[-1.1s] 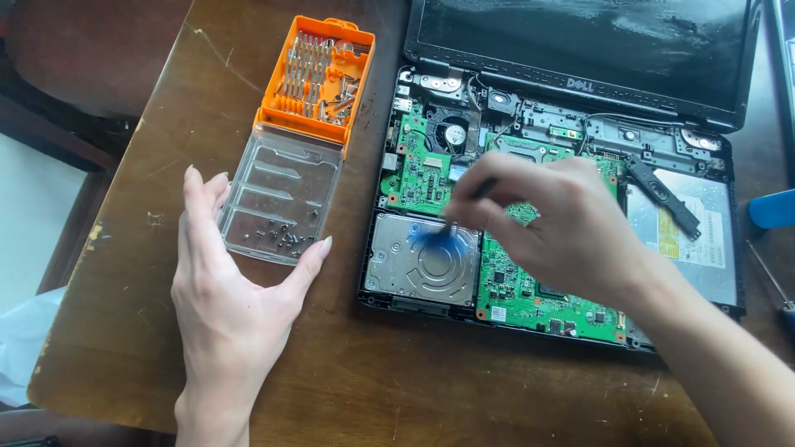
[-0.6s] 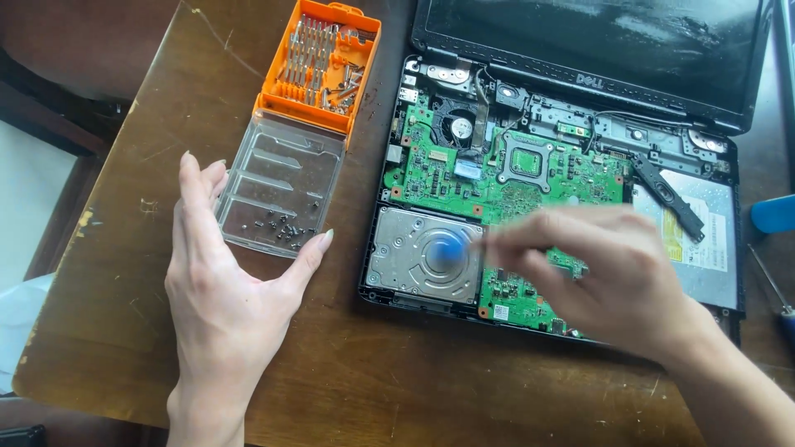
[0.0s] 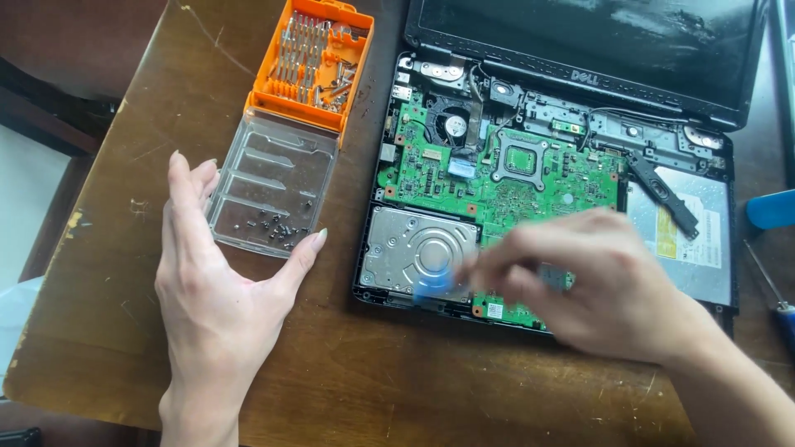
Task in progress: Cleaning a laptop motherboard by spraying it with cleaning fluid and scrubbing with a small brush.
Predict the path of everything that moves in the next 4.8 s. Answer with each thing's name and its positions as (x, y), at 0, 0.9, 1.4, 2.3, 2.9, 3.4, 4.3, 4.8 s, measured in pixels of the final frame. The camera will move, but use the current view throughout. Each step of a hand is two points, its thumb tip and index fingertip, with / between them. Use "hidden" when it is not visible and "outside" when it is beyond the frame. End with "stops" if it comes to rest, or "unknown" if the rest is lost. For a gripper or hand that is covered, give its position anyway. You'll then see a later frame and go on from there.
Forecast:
small brush with blue bristles and black handle: (455, 277) (404, 254) (409, 271) (415, 225) (462, 213) (456, 262) (410, 266) (429, 211)
right hand: (489, 270)/(481, 291) (425, 268)/(434, 284) (443, 266)/(445, 267) (423, 251)/(425, 240) (485, 203)/(477, 199) (462, 239)/(455, 257) (429, 255)/(415, 279) (445, 207)/(429, 208)

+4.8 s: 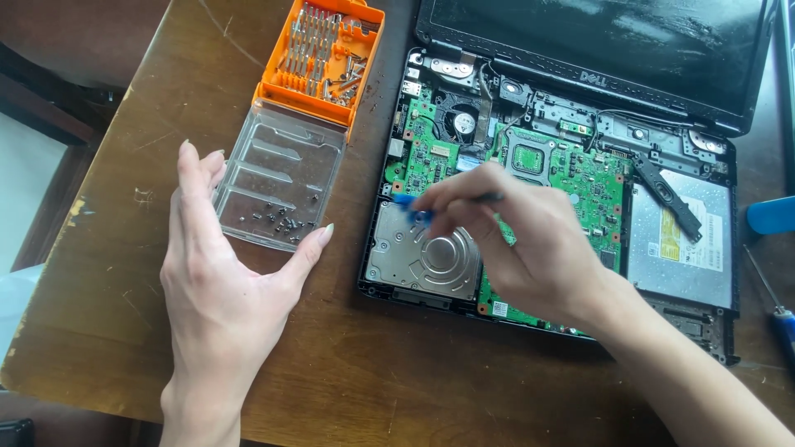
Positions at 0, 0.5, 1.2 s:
small brush with blue bristles and black handle: (441, 206) (426, 251) (423, 214)
left hand: (324, 232)/(182, 148) (322, 246)/(184, 168) (319, 247)/(187, 173)
right hand: (457, 203)/(441, 204) (428, 241)/(430, 268) (430, 202)/(416, 219)

